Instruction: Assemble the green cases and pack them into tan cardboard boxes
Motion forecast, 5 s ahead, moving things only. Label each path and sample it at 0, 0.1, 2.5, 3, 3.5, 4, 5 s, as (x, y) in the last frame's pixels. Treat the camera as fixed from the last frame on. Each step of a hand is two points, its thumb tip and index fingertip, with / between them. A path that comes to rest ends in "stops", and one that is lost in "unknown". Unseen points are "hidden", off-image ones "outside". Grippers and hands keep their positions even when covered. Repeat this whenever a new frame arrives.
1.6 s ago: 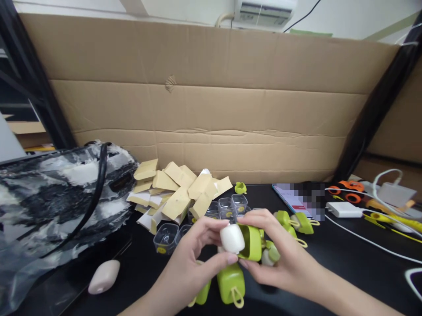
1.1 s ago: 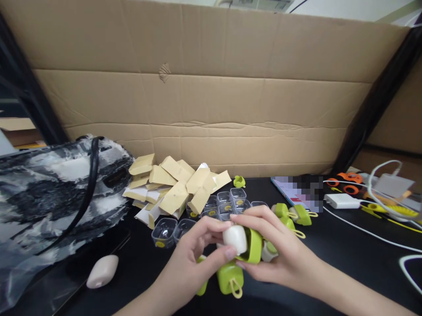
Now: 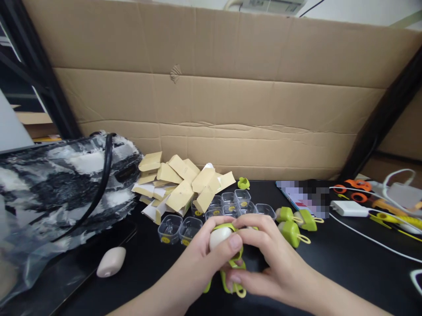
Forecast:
white rounded insert: (221, 239) (220, 239) (254, 260) stops
green cap with loop: (231, 239) (230, 239) (264, 254) (256, 253) stops
pale pink rounded insert: (111, 262) (111, 262) (111, 262) (123, 256) (138, 241) (193, 210) (212, 227)
green cap with loop: (243, 183) (243, 183) (243, 183) (243, 183) (242, 181) (259, 168) (235, 235)
right hand: (234, 263)/(234, 242) (237, 257)/(232, 242) (272, 275)/(250, 259) (253, 213)/(247, 207) (237, 179)/(237, 176) (249, 166)/(248, 162) (241, 254)/(225, 217)

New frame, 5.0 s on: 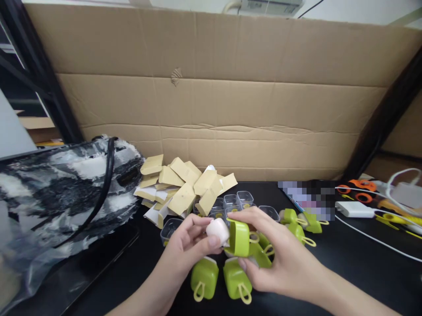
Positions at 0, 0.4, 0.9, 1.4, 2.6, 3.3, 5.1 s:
pale pink rounded insert: (218, 233) (223, 238) (229, 249) (250, 241) (231, 246) (232, 249) (272, 192)
green cap with loop: (239, 239) (240, 244) (245, 258) (257, 256) (237, 239) (232, 252) (277, 192)
left hand: (224, 235)/(215, 228) (229, 247)/(225, 222) (232, 261)/(228, 240) (254, 229)/(260, 226) (243, 258)/(234, 237) (254, 267)/(235, 239) unknown
right hand: (246, 258)/(229, 221) (243, 264)/(228, 223) (241, 274)/(224, 235) (231, 261)/(257, 239) (247, 252)/(245, 250) (249, 255)/(245, 247) (276, 178)/(265, 187)

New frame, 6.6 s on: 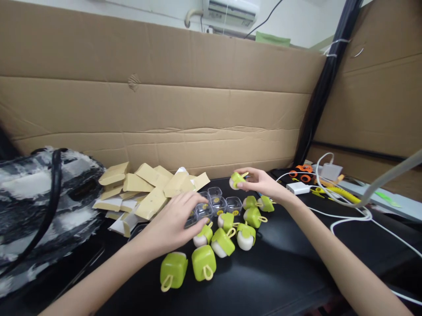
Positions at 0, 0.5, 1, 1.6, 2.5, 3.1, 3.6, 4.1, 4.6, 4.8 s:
pale pink rounded insert: (234, 183) (240, 172) (237, 192) hidden hidden hidden hidden hidden hidden hidden
green cap with loop: (238, 179) (246, 171) (238, 185) (233, 198) (226, 181) (223, 178) stops
green case with insert: (250, 203) (250, 203) (250, 203) (250, 203) (250, 203) (237, 196) (239, 185) (232, 181) (232, 189) (232, 190)
clear plastic cup: (233, 205) (233, 204) (234, 204) (234, 208) (226, 187) (224, 185) (224, 185) hidden hidden hidden
clear plastic cup: (214, 194) (214, 194) (214, 194) (214, 194) (214, 194) (216, 191) (219, 192) (224, 191) (230, 197) (232, 198)
left hand: (203, 216)/(208, 205) (236, 201)/(235, 192) (236, 199)/(234, 190) (234, 201)/(232, 191) (214, 191)/(214, 187) (219, 193)/(218, 190) (222, 194)/(221, 191) (230, 193)/(230, 187) (234, 195)/(234, 188) (234, 196)/(234, 189)
right hand: (235, 184)/(232, 174) (243, 170)/(238, 167) (242, 198)/(236, 181) (239, 209)/(229, 198) (222, 185)/(220, 180) (238, 200)/(235, 195) (234, 186)/(232, 181) (229, 185)/(226, 181) (229, 193)/(226, 188) (230, 196)/(225, 189)

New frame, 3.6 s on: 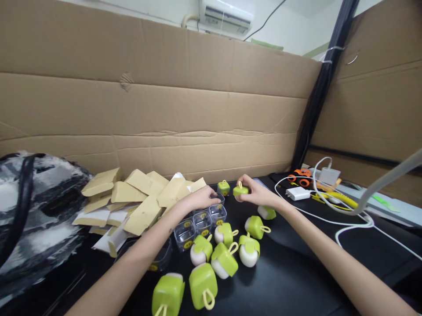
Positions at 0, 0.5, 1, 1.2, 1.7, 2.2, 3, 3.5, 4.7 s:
green case with insert: (240, 192) (233, 188) (232, 197) (232, 198) (233, 203) (227, 192) stops
green case with insert: (255, 227) (255, 227) (255, 227) (255, 227) (255, 227) (255, 227) (244, 216) (227, 203) (244, 195)
clear plastic cup: (218, 199) (224, 198) (230, 205) (232, 206) (233, 210) (227, 198) stops
clear plastic cup: (218, 214) (218, 214) (218, 214) (218, 214) (218, 214) (217, 214) (223, 211) (226, 212) (243, 202)
left hand: (221, 201)/(220, 198) (230, 200)/(229, 193) (234, 202)/(234, 195) (235, 203)/(234, 195) (233, 203)/(232, 195) (216, 212)/(217, 206) (222, 210)/(221, 204) unknown
right hand: (234, 192)/(231, 187) (229, 192)/(226, 187) (229, 201)/(225, 195) (230, 205)/(224, 196) (231, 209)/(226, 200) (224, 195)/(222, 189) (248, 230)/(238, 211) (227, 213)/(221, 196) (242, 195)/(240, 191)

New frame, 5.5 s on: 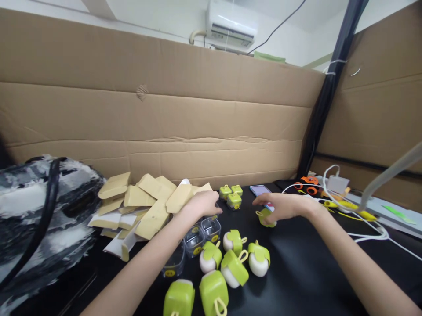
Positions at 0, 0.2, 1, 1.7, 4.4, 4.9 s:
green case with insert: (266, 216) (268, 215) (242, 204) (254, 202) (241, 197) (241, 197)
clear plastic cup: (212, 212) (228, 202) (239, 212) (254, 208) (241, 205) (241, 205)
left hand: (222, 207)/(220, 201) (235, 202)/(231, 195) (245, 216)/(243, 205) (238, 207)/(237, 197) (208, 219)/(214, 208) (220, 227)/(219, 222)
right hand: (257, 212)/(253, 206) (256, 215)/(251, 210) (230, 210)/(229, 204) (249, 202)/(248, 196) unknown

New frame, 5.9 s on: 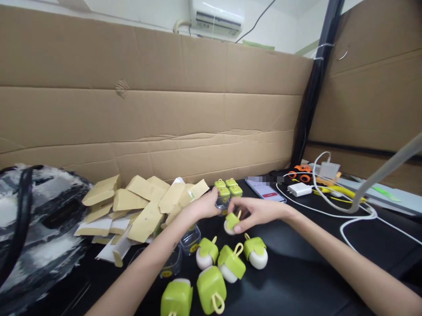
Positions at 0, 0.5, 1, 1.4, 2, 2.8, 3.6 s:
green case with insert: (231, 223) (229, 196) (228, 197) (228, 195) (229, 201) stops
green case with insert: (255, 252) (255, 252) (255, 252) (255, 252) (255, 252) (250, 219) (242, 194)
clear plastic cup: (191, 240) (191, 240) (191, 240) (191, 240) (191, 240) (194, 237) (211, 227)
left hand: (227, 207)/(226, 200) (231, 206)/(230, 198) (232, 203)/(230, 195) (232, 205)/(229, 197) (229, 211)/(226, 203) (208, 229)/(207, 226) (224, 229)/(227, 221)
right hand: (234, 232)/(228, 216) (226, 196)/(224, 191) (224, 198)/(223, 194) (224, 199)/(223, 193) (230, 204)/(228, 197) (249, 225)/(248, 215) (244, 197)/(244, 189)

